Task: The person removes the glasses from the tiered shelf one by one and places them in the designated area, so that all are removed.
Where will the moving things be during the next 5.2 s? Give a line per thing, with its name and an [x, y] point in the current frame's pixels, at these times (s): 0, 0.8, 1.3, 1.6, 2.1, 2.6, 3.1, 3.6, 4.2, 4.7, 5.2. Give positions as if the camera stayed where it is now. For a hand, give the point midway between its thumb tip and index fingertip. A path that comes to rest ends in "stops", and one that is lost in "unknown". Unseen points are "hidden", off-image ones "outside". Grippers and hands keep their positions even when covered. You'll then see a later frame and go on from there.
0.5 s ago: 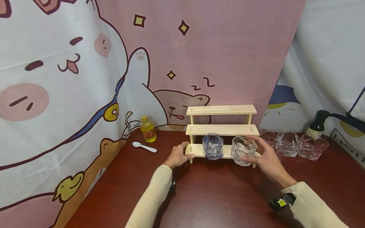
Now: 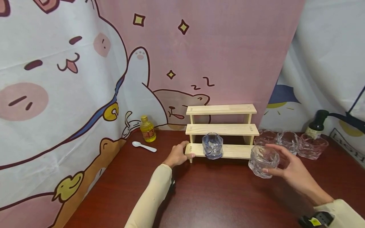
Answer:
clear faceted glass: [264, 161] [296, 171] [298, 163] [298, 160] [295, 157] stops
right hand: [268, 156] [299, 165] [304, 158] [303, 156] [302, 154] [306, 150] [265, 147] [232, 146] [215, 143] [214, 143] [217, 141]

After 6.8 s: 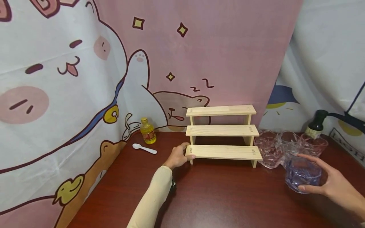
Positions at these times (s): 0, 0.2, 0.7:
blue tinted glass: [303, 174] [317, 176] hidden
right hand: [302, 169] [315, 170] unknown

